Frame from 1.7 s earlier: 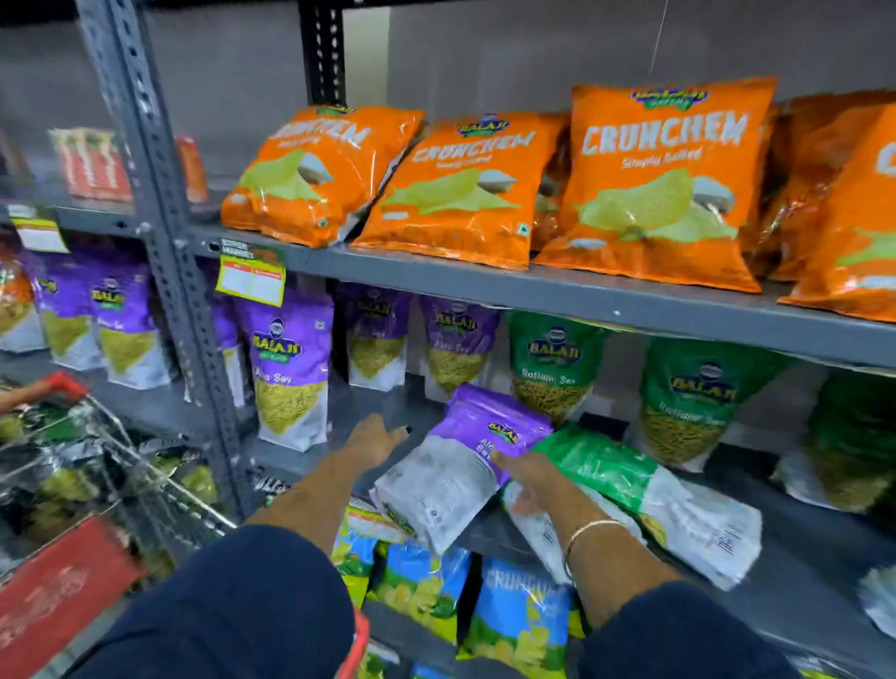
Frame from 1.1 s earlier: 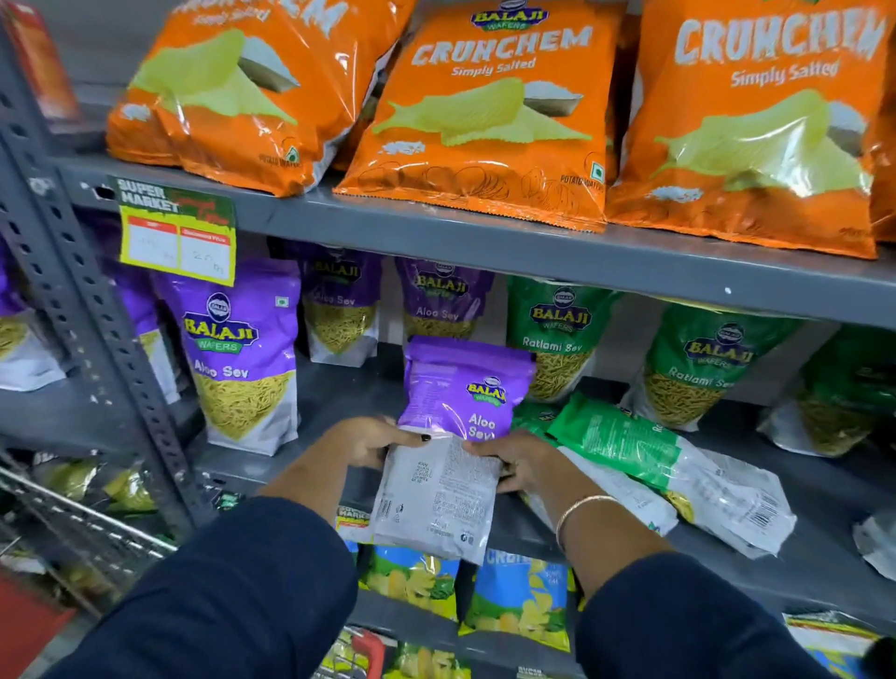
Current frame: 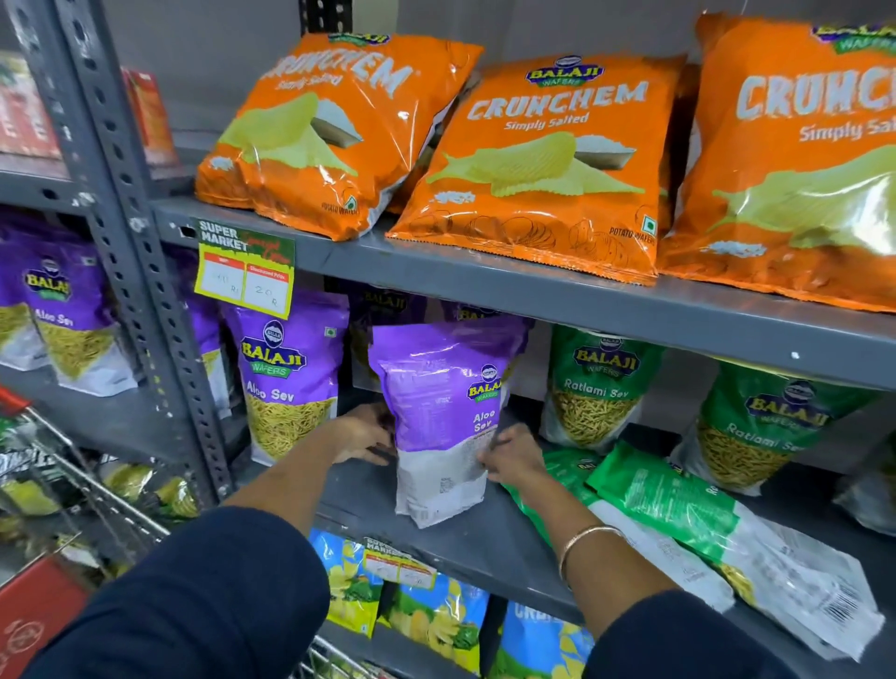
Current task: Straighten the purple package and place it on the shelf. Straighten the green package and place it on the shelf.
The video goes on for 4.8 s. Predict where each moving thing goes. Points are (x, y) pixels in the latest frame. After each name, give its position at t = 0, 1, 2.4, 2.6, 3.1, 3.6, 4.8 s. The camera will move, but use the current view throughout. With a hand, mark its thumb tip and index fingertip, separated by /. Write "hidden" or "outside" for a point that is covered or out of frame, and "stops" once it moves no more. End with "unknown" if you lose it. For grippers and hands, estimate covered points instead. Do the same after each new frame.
purple Balaji Aloo Sev pouch: (445, 417) (471, 418) (461, 416) stops
green Balaji Ratlami Sev pouch: (731, 540) (731, 540) (744, 543) (737, 543) (737, 543) (784, 494) (864, 521)
left hand: (396, 457)/(411, 430) (434, 452)/(424, 413) (738, 504)/(674, 503) (766, 514)/(704, 523) (742, 525)/(727, 531) (787, 515)/(751, 482) (828, 563)/(798, 497)
right hand: (471, 462)/(489, 443) (486, 475)/(491, 437) (748, 518)/(792, 522) (736, 518)/(762, 531) (746, 538)/(743, 532) (817, 540)/(797, 495) outside/(883, 537)

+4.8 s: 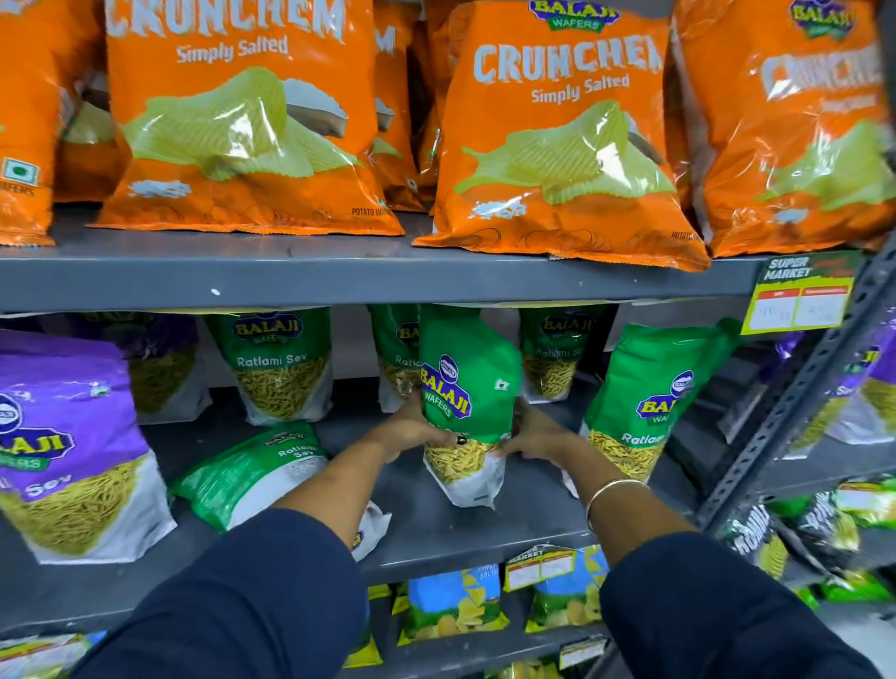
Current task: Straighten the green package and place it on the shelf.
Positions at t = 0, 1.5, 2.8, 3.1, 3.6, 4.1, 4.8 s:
green Balaji Ratlami Sev pouch: (468, 406) (509, 402) stops
green Balaji Ratlami Sev pouch: (273, 487) (292, 512) (294, 424) (272, 429) (300, 424) (310, 424) (274, 447)
left hand: (451, 449)/(442, 402) (246, 458)/(183, 464) (251, 467)/(267, 423) (263, 468)/(256, 426) (276, 469)/(279, 415) (301, 459)/(281, 409) (274, 500)/(259, 456)
right hand: (495, 456)/(497, 411) (339, 459)/(366, 477) (335, 451)/(349, 447) (326, 481)/(329, 439) (351, 467)/(351, 423) (342, 468)/(355, 418) (301, 516)/(323, 456)

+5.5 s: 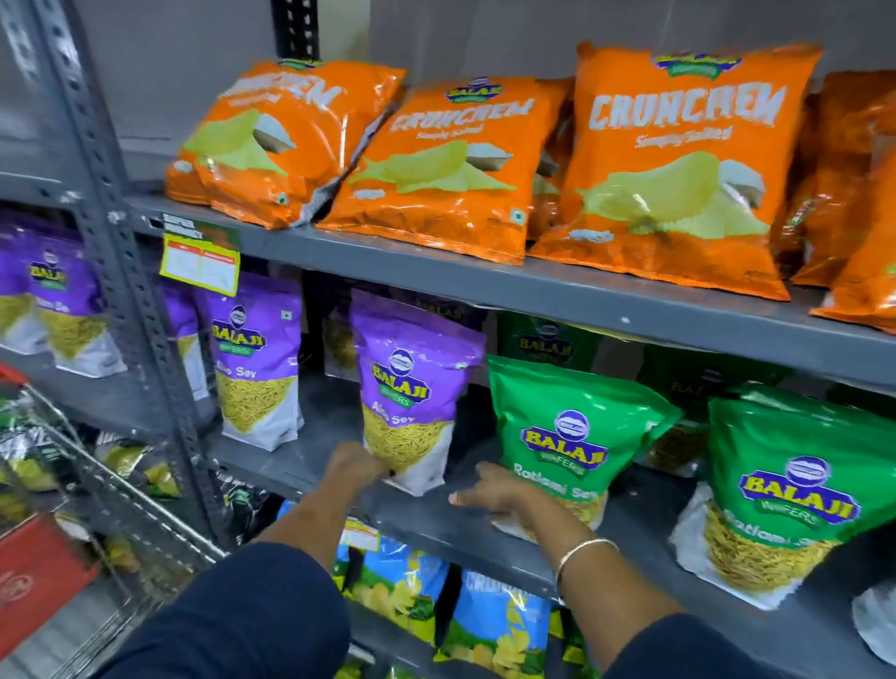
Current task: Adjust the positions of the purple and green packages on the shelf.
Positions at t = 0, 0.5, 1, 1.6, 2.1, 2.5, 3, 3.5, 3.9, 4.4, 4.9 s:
purple Balaji Aloo Sev pouch: (406, 392) (386, 390) (356, 392) (372, 391) stops
green Balaji Ratlami Sev pouch: (791, 497) (791, 497) (791, 497) (791, 497) (791, 497) (791, 497) (791, 497) (791, 497) (791, 497) (715, 487) (719, 494)
green Balaji Ratlami Sev pouch: (567, 451) (567, 451) (567, 451) (567, 451) (567, 451) (567, 451) (517, 447) stops
left hand: (392, 465)/(362, 447) (362, 451)/(350, 420) (370, 457)/(339, 423) (356, 459)/(332, 429) (358, 465)/(328, 424) (515, 519)/(487, 458) (505, 519)/(466, 465) (500, 517)/(464, 458) (622, 566)/(600, 508) (744, 575)/(666, 498) (724, 573)/(652, 494)
right hand: (442, 500)/(466, 483) (369, 465)/(414, 441) (402, 325)/(422, 337) (369, 453)/(406, 424) (407, 498)/(425, 490) (574, 561)/(587, 539) (572, 391)/(619, 368) (556, 360)/(574, 354) (758, 589)/(789, 593) (748, 581)/(763, 524) (802, 427)/(798, 414)

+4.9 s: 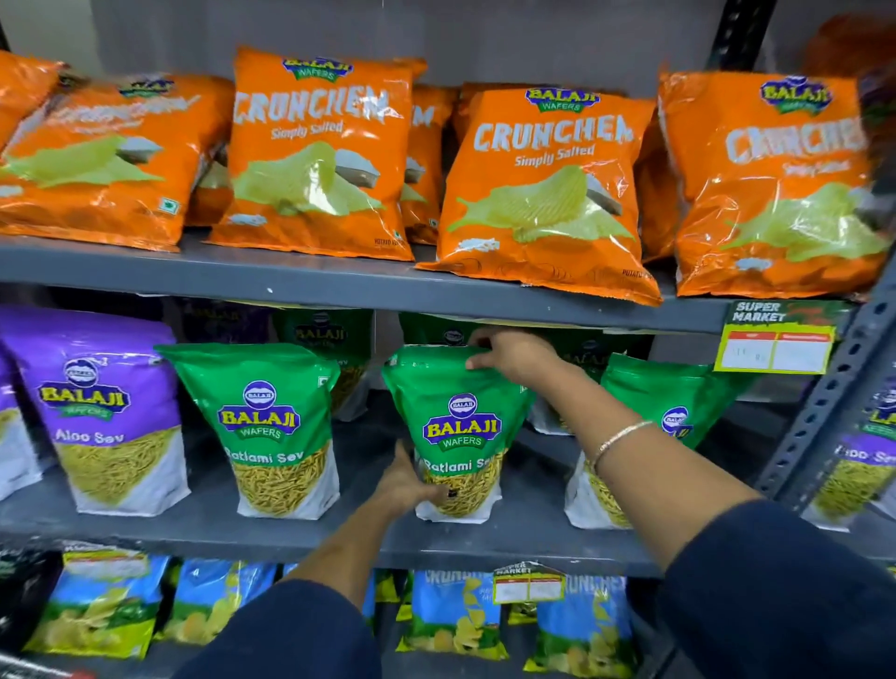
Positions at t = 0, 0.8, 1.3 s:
right hand: (465, 360)/(475, 352) (512, 466)/(506, 469) (515, 449)/(520, 466)

